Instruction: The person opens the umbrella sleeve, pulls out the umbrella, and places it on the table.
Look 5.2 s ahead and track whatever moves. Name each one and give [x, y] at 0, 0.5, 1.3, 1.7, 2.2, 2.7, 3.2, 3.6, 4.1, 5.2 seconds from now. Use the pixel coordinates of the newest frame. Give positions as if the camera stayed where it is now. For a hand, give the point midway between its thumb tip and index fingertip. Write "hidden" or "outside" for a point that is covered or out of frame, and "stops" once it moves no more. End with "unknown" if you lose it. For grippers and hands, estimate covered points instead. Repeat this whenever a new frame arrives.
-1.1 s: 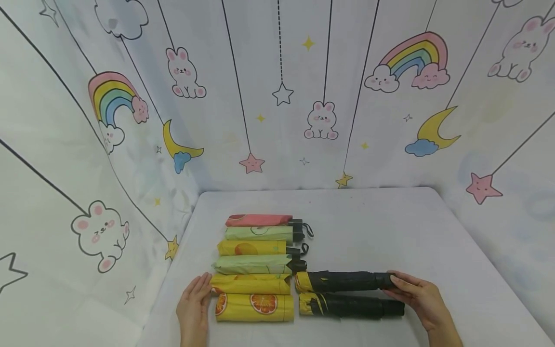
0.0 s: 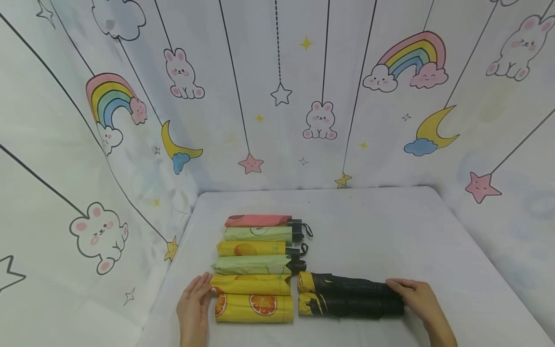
black and yellow folded umbrella: [347, 286] [326, 296] stops
left hand: [203, 279] [197, 273] [201, 266] [206, 262] [212, 260] [213, 259] [213, 260] stops
right hand: [390, 282] [382, 267] [353, 256] [338, 255] [324, 252] [309, 256] [303, 260] [301, 266] [299, 263] [296, 256]

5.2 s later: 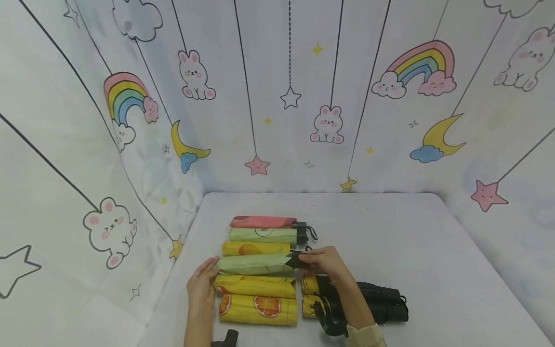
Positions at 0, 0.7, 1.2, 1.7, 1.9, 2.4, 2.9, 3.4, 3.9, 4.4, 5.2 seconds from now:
black and green folded umbrella: [296, 260] [297, 259] [299, 258] [301, 259] [302, 259] [304, 259] [306, 260] [308, 261] [311, 261] [313, 261] [318, 262]
right hand: [301, 258] [307, 255] [312, 254] [315, 255] [317, 254] [320, 255] [323, 255] [327, 256] [331, 256] [337, 256] [347, 257]

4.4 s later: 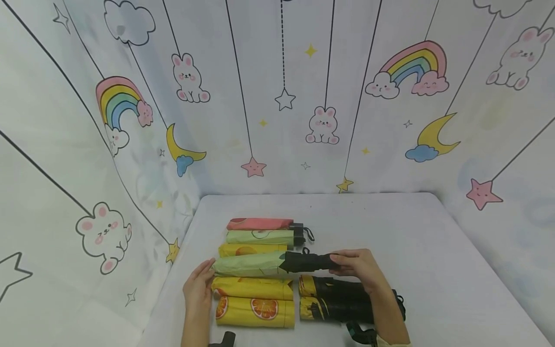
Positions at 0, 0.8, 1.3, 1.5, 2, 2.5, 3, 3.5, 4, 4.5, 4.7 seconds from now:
black and green folded umbrella: [310, 262] [316, 263] [320, 263] [321, 263] [326, 264] [333, 265] [336, 266] [339, 266] [342, 269] stops
right hand: [333, 257] [343, 258] [350, 259] [354, 259] [363, 262] [375, 264] [380, 264] [383, 265] stops

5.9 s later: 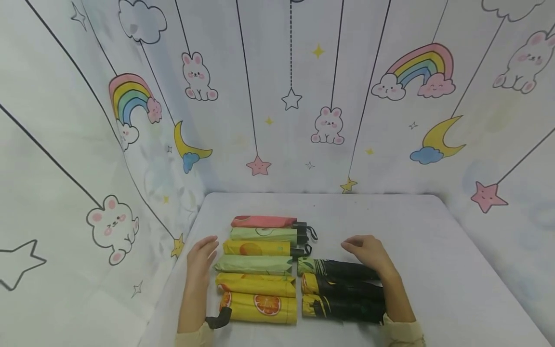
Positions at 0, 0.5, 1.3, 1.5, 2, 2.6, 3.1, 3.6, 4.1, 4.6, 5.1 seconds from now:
black and yellow folded umbrella: [298, 252] [298, 252] [298, 252] [294, 251] [294, 251] [293, 249] [291, 241] [288, 243] [288, 242] [291, 241] [293, 240]
right hand: [346, 245] [327, 243] [302, 253] [300, 255] [299, 256] [297, 251] [292, 242] [292, 241] [295, 239] [299, 238] [304, 236]

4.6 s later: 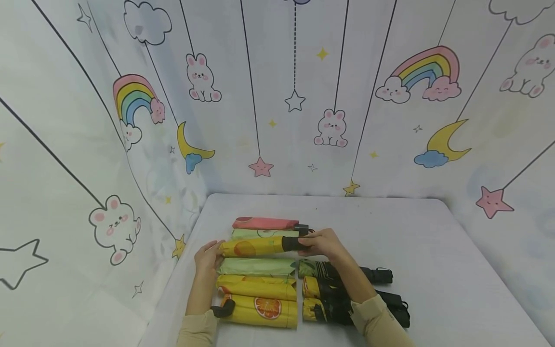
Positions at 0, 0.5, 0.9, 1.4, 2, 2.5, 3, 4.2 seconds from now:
black and yellow folded umbrella: [292, 244] [295, 243] [297, 243] [300, 243] [303, 243] [305, 243] [308, 243] [313, 243]
right hand: [301, 241] [306, 239] [308, 241] [314, 241] [320, 241] [324, 241] [329, 241] [337, 241]

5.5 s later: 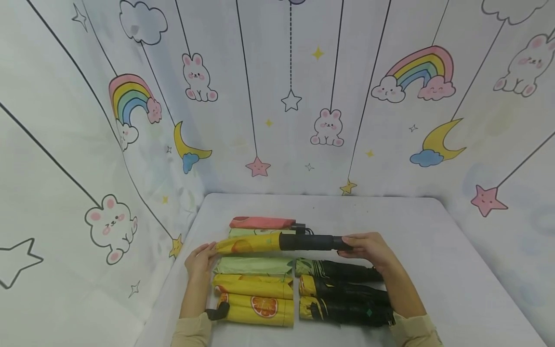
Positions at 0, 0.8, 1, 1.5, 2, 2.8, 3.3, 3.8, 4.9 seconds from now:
black and yellow folded umbrella: [316, 242] [319, 240] [322, 241] [331, 244] [337, 249] [339, 253] stops
left hand: [213, 248] [211, 249] [211, 249] [211, 249] [211, 247] [212, 247] [213, 247] [211, 246] [218, 229]
right hand: [344, 241] [356, 241] [360, 242] [369, 245] [376, 249] [375, 252] [376, 255] [379, 246] [349, 232]

